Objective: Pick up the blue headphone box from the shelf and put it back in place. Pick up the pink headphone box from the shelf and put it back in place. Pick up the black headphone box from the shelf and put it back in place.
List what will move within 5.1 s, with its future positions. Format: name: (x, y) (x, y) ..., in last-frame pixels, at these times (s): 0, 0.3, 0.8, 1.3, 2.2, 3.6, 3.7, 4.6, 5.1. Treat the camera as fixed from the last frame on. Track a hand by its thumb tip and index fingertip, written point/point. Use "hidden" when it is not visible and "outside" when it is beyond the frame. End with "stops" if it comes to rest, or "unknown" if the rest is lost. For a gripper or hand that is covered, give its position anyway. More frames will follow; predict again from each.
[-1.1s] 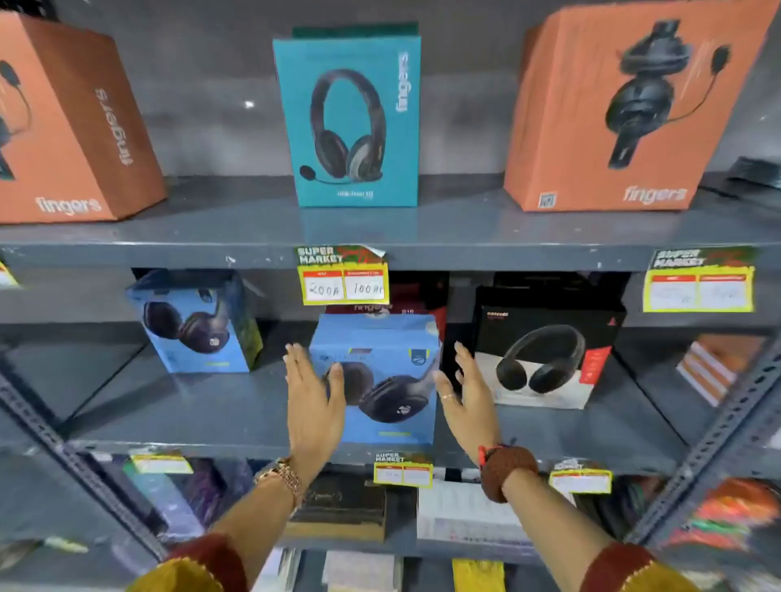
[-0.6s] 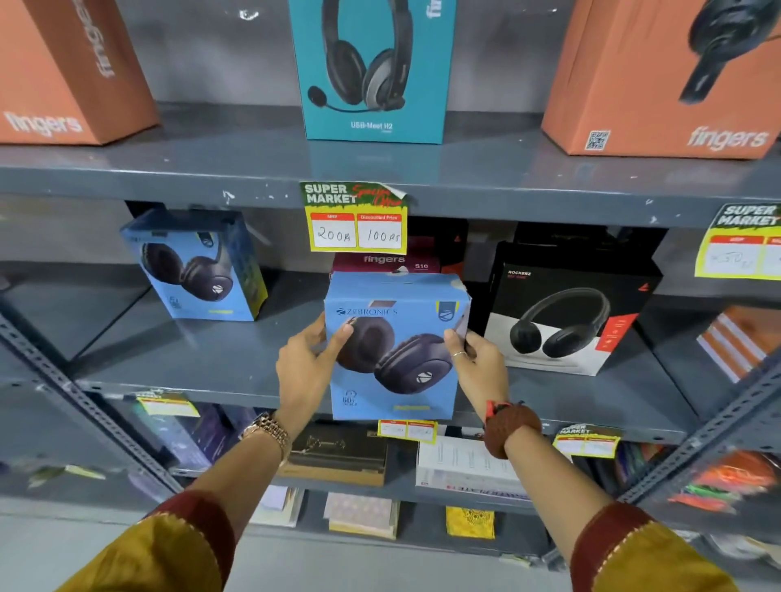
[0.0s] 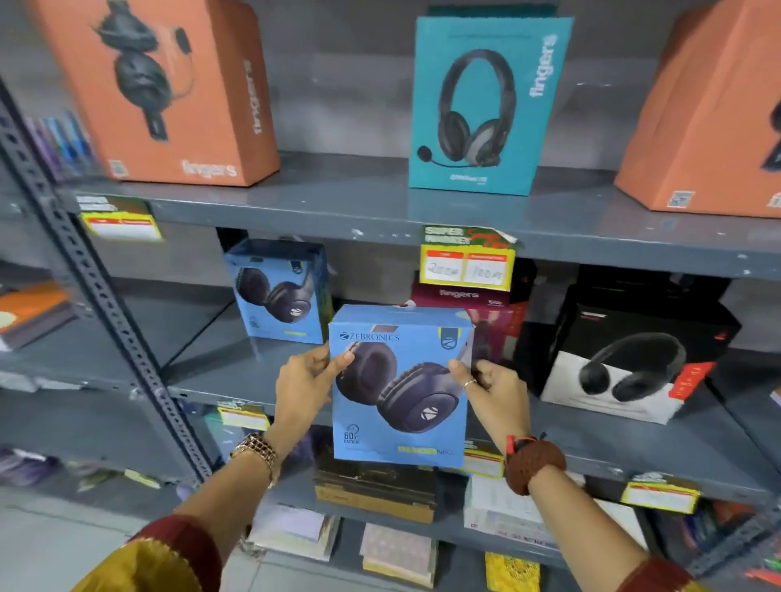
blue Zebronics headphone box: (400, 388) (284, 348) (255, 323) (246, 323) stops
pink Fingers headphone box: (478, 317) (478, 317) (478, 317) (478, 317) (459, 344) (366, 338) stops
black and white headphone box: (635, 356) (635, 356) (635, 356) (635, 356) (635, 356) (635, 356) (635, 356) (607, 358) (646, 393)
left hand: (352, 351)/(350, 354) (238, 320)/(238, 315) (206, 312)/(211, 303) (250, 361)/(255, 368) (412, 345)/(411, 322) (316, 365)/(313, 333) (314, 366)/(306, 338) (593, 360)/(575, 335) (619, 397)/(593, 357)
right hand: (453, 362)/(479, 395) (325, 334)/(334, 350) (284, 319)/(294, 319) (373, 377)/(384, 369) (498, 337)/(499, 329) (405, 368)/(416, 332) (418, 377)/(431, 340) (697, 384)/(713, 365) (756, 400)/(755, 409)

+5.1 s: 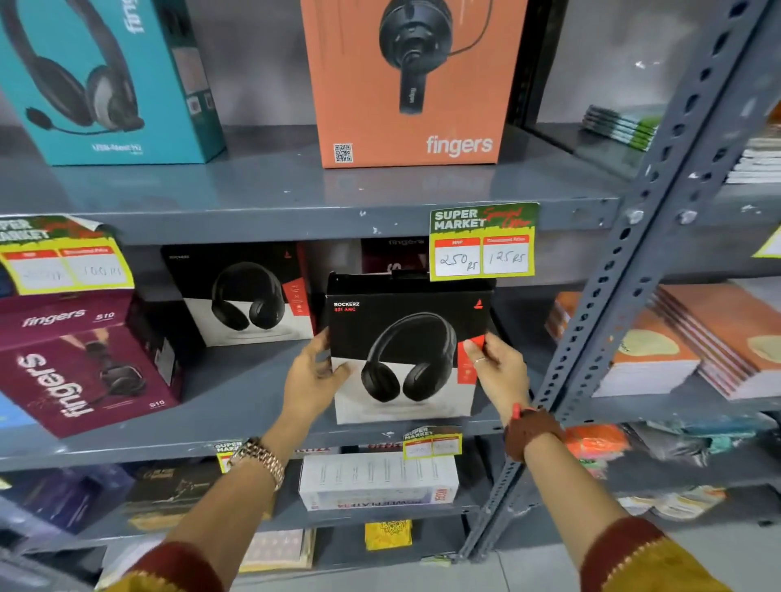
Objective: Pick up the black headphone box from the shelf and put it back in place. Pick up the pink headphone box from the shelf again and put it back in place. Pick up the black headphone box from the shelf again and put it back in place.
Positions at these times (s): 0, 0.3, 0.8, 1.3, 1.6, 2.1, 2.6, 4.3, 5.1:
pink Fingers headphone box: (83, 364) (83, 364) (83, 364) (83, 364) (83, 364) (80, 357) (54, 409) (422, 338) (405, 337)
black and white headphone box: (406, 352) (427, 402) (318, 372) (247, 341) (259, 344) (235, 345) (235, 345) (235, 345) (241, 340)
left hand: (351, 368)/(333, 330) (365, 394)/(347, 366) (249, 383)/(239, 349) (189, 379)/(166, 332) (147, 405)/(144, 369) outside outside (349, 352)/(326, 322) (183, 367)/(169, 341)
right hand: (467, 345)/(465, 354) (500, 381)/(512, 371) (375, 354)/(394, 343) (299, 337)/(318, 334) (302, 362)/(321, 360) (81, 365)/(135, 339) (86, 399)/(119, 378) (485, 328)/(483, 297) (281, 364)/(314, 327)

